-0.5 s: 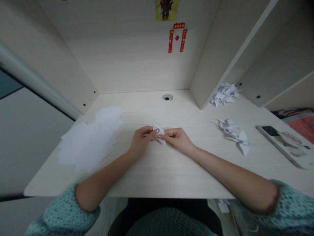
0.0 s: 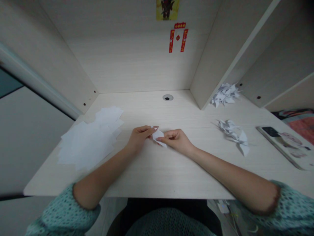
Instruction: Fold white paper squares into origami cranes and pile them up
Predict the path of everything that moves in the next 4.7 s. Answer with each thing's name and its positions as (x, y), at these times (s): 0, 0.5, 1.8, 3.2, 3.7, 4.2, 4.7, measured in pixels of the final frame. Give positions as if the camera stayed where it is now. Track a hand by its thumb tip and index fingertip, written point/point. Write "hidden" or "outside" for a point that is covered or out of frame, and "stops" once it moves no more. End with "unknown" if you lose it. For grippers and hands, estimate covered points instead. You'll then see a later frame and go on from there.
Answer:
partly folded white paper crane: (158, 136) (157, 136) (156, 134) (157, 130) (148, 123) (158, 132) (161, 127)
left hand: (158, 129)/(156, 135) (151, 124)/(152, 126) (152, 124)/(151, 131) (158, 129)/(152, 139) (147, 119)/(145, 129) (158, 129)/(159, 131) (156, 128)/(158, 131)
right hand: (158, 139)/(162, 145) (158, 141)/(161, 146) (158, 140)/(160, 143) (157, 137)/(158, 143) (161, 133)/(158, 137) (162, 133)/(156, 137) (162, 132)/(165, 132)

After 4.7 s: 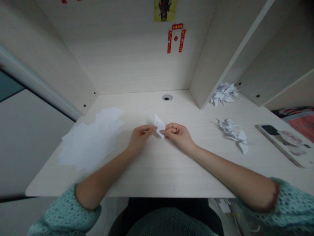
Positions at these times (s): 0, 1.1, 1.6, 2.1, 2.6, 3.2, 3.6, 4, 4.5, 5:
left hand: (156, 128)/(157, 131) (155, 127)/(156, 132) (157, 128)/(157, 130) (157, 129)/(158, 130) (157, 129)/(157, 132) (152, 124)/(153, 126) (156, 128)/(153, 121) (159, 131)/(155, 120) (159, 132)/(155, 121) (160, 133)/(155, 124)
right hand: (162, 132)/(164, 132) (163, 130)/(166, 127) (164, 129)/(163, 126) (163, 132)/(162, 124) (161, 137)/(162, 124) (163, 136)/(159, 130) (164, 132)/(161, 132) (161, 134)/(162, 135) (163, 133)/(162, 133) (165, 132)/(164, 132)

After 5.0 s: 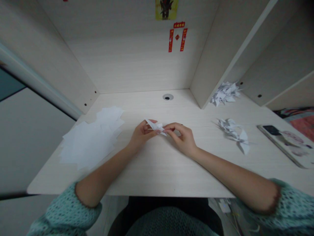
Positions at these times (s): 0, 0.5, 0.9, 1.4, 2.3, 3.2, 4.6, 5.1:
left hand: (160, 133)/(156, 124) (161, 134)/(156, 124) (159, 132)/(155, 122) (160, 135)/(157, 123) (164, 138)/(161, 125) (165, 141)/(163, 131) (160, 132)/(163, 126) (161, 135)/(164, 131)
right hand: (166, 131)/(164, 131) (167, 132)/(164, 132) (169, 131)/(163, 129) (166, 133)/(162, 131) (166, 134)/(162, 128) (167, 134)/(160, 126) (163, 136)/(161, 122) (164, 134)/(162, 122)

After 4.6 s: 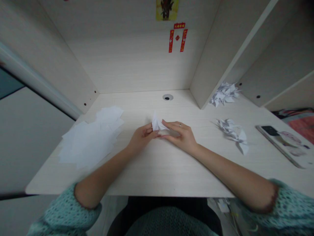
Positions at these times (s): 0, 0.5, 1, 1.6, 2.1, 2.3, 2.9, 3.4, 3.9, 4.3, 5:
partly folded white paper crane: (158, 125) (160, 127) (161, 128) (160, 127) (159, 126) (157, 125) (156, 128) (160, 129) (162, 128) (161, 128) (161, 130)
left hand: (160, 132)/(163, 126) (161, 135)/(164, 131) (162, 135)/(165, 132) (161, 133)/(164, 132) (161, 133)/(164, 130) (159, 132)/(160, 130) (159, 131)/(159, 127) (160, 133)/(163, 128) (163, 139)/(162, 123) (159, 132)/(160, 124) (159, 135)/(162, 127)
right hand: (163, 136)/(161, 122) (164, 134)/(162, 122) (164, 132)/(162, 124) (166, 132)/(161, 123) (166, 132)/(160, 122) (165, 134)/(160, 123) (162, 135)/(161, 130) (164, 132)/(164, 132) (166, 133)/(167, 135) (163, 134)/(167, 138) (165, 134)/(167, 139)

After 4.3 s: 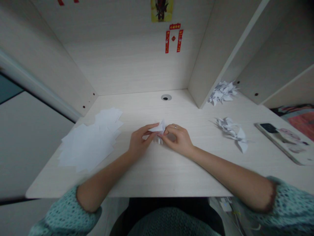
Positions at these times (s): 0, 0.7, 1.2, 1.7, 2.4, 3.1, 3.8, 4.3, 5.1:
left hand: (157, 133)/(158, 125) (157, 136)/(160, 127) (157, 136)/(160, 127) (159, 139)/(162, 130) (158, 134)/(155, 120) (157, 133)/(154, 120) (156, 131)/(157, 128) stops
right hand: (161, 135)/(165, 138) (163, 134)/(166, 140) (164, 133)/(165, 137) (164, 135)/(165, 139) (164, 133)/(163, 135) (162, 134)/(157, 126) (162, 132)/(160, 127) (163, 134)/(162, 129) (163, 132)/(165, 132)

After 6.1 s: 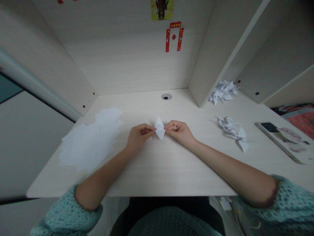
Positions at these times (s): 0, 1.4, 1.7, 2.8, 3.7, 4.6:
partly folded white paper crane: (160, 129) (159, 133) (159, 135) (158, 138) stops
left hand: (156, 132)/(156, 130) (159, 132)/(159, 132) (160, 131)/(159, 134) (158, 130)/(157, 138) (156, 127)/(158, 134) (157, 129)/(155, 136)
right hand: (163, 132)/(165, 130) (161, 133)/(162, 134) (160, 134)/(161, 136) (157, 139)/(161, 142) stops

